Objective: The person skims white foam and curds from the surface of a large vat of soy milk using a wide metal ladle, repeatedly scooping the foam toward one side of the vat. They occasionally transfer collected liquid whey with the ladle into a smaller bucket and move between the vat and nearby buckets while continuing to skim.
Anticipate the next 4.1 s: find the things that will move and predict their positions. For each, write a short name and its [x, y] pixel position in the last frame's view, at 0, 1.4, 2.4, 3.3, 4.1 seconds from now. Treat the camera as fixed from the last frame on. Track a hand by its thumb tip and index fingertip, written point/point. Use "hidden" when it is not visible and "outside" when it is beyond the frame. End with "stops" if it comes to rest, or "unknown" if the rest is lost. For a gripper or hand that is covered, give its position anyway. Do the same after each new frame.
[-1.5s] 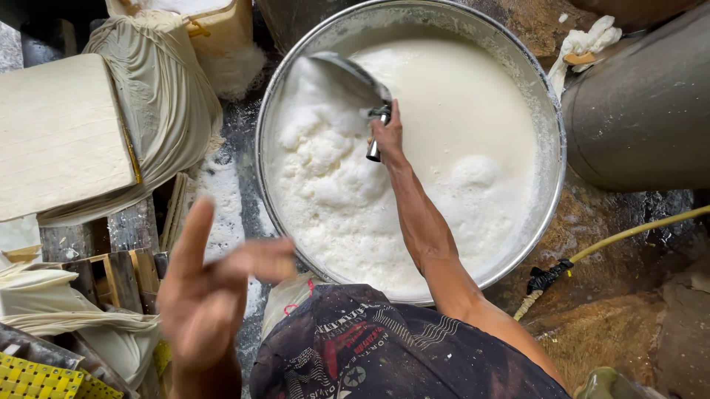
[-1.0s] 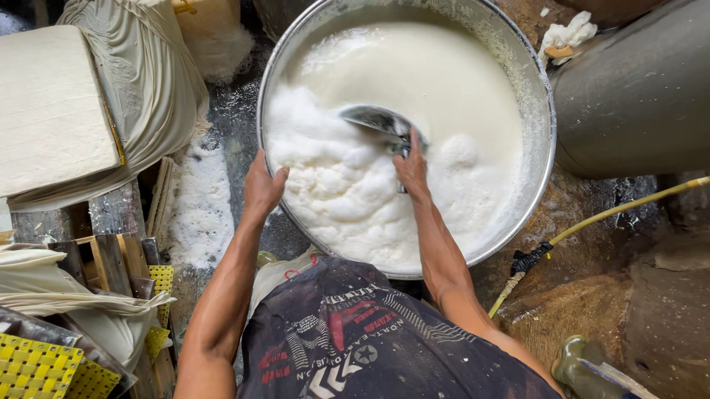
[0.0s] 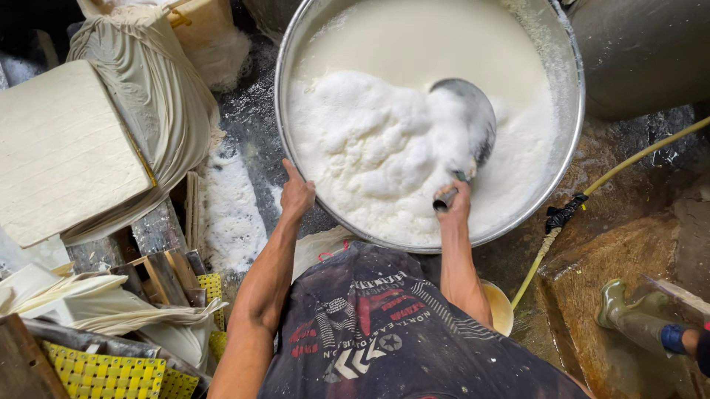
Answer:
wide metal ladle: [466, 127] [405, 110] [456, 137] [352, 62] [432, 154]
left hand: [311, 184]/[280, 160] [297, 191]/[264, 168] [302, 194]/[269, 170] [290, 201]/[260, 180] [301, 185]/[264, 161]
right hand: [457, 174]/[452, 182] [413, 136]/[436, 99] [443, 177]/[440, 185] [372, 95]/[390, 60] [439, 183]/[466, 156]

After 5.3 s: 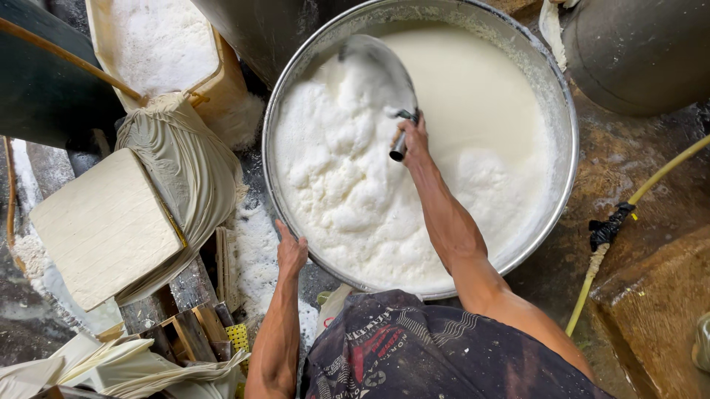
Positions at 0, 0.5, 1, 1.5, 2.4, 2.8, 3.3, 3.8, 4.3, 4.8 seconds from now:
wide metal ladle: [383, 82] [378, 124] [445, 164] [450, 225] outside outside outside outside [454, 332] [481, 242]
left hand: [302, 238]/[273, 219] [304, 240]/[275, 221] [313, 232]/[303, 219] [318, 228]/[317, 223] [308, 205]/[315, 217] [347, 267]/[344, 262] [361, 286]/[360, 274] [289, 221]/[302, 226] [296, 202]/[297, 209] [281, 203]/[296, 206]
right hand: [397, 116]/[411, 96] [399, 147]/[401, 107] [448, 187]/[471, 154] [444, 247]/[472, 218] outside outside outside outside [409, 383]/[400, 386] [453, 297]/[450, 301]

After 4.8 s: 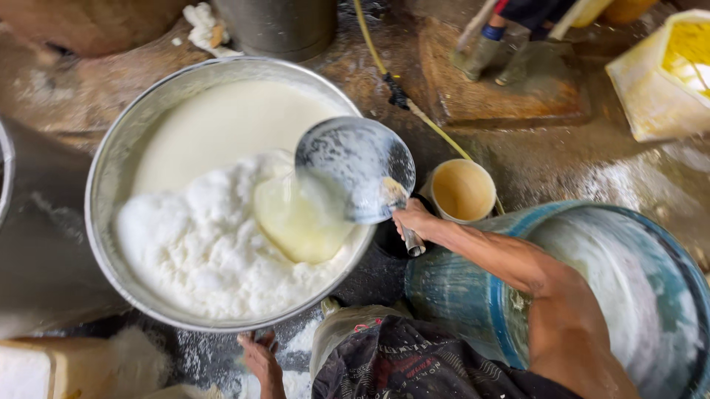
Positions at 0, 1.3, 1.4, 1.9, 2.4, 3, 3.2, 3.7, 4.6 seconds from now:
wide metal ladle: [356, 172] [582, 285] [591, 282] [549, 225] [383, 198] [445, 148] [592, 203] [620, 307] [590, 234]
left hand: [239, 335]/[253, 323] [362, 295]/[353, 297] [358, 295]/[350, 296] [313, 321]/[307, 323] [252, 352]/[253, 350] [317, 313]/[318, 316] [345, 288]/[345, 291] [373, 293]/[372, 286] [351, 308]/[339, 308]
right hand: [391, 213]/[394, 217] [549, 319]/[548, 325] [564, 320]/[561, 325] [563, 289]/[560, 297] [413, 244]/[415, 251] [453, 212]/[455, 214] [536, 245]/[534, 248] [580, 341]/[582, 345] [595, 297]/[590, 304]

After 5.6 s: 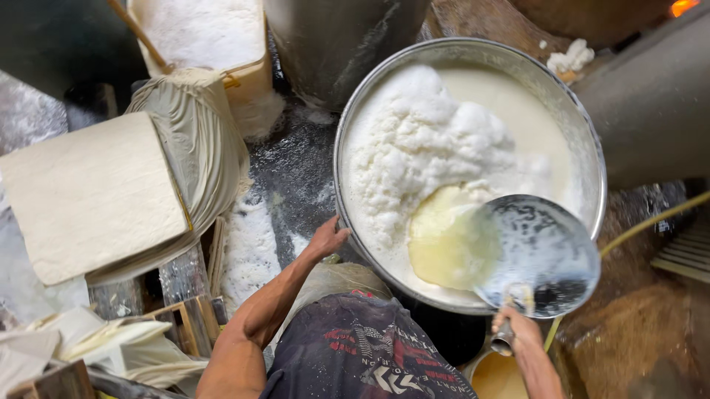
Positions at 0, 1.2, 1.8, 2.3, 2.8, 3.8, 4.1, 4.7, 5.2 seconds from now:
wide metal ladle: [532, 256] [430, 98] [459, 163] [537, 218] [511, 181] [420, 143] [460, 172] [516, 234] [494, 165]
left hand: [350, 230]/[341, 212] [344, 244]/[317, 226] [357, 236]/[328, 216] [359, 234]/[329, 214] [354, 238]/[326, 219] [349, 239]/[320, 222] [355, 236]/[327, 218] [360, 236]/[331, 215] [353, 239]/[327, 220]
right hand: [501, 305]/[500, 309] [441, 123]/[458, 102] [477, 186]/[493, 151] [536, 264]/[568, 248] [495, 218]/[496, 227] [436, 167]/[449, 130] [472, 194]/[491, 163] [513, 280]/[537, 267] [478, 202]/[477, 208]

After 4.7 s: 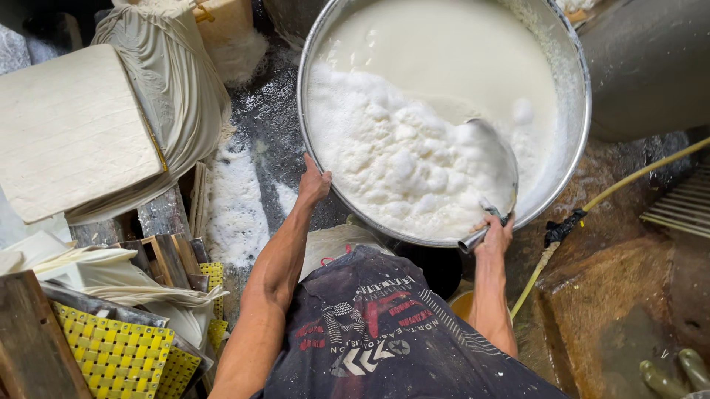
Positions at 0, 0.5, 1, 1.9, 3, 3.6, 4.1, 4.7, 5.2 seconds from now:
wide metal ladle: [493, 172] [471, 93] [404, 23] [452, 130] [440, 57] [382, 73] [443, 125] [490, 167] [474, 79]
left hand: [330, 171]/[300, 149] [323, 174]/[296, 155] [314, 181]/[286, 164] [327, 170]/[298, 150] [319, 176]/[291, 159] [317, 178]/[289, 161] [324, 169]/[296, 149] [324, 171]/[302, 148] [315, 176]/[292, 155]
right hand: [486, 217]/[512, 206] [453, 136]/[452, 142] [416, 64]/[435, 46] [464, 159]/[487, 130] [435, 100]/[436, 106] [402, 97]/[416, 56] [453, 147]/[474, 113] [479, 212]/[499, 196] [458, 118]/[457, 125]

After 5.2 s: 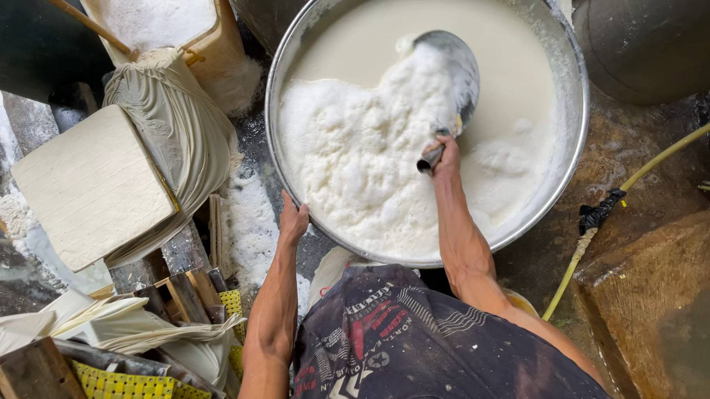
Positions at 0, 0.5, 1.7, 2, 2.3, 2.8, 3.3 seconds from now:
wide metal ladle: [449, 82] [368, 39] [495, 165] [465, 148] [420, 93] [346, 65] [411, 110]
right hand: [439, 125]/[440, 133] [392, 68]/[409, 40] [499, 211]/[533, 187] [468, 195]/[487, 178] [427, 135]/[436, 125] [378, 83]/[385, 45] [436, 123]/[441, 89]

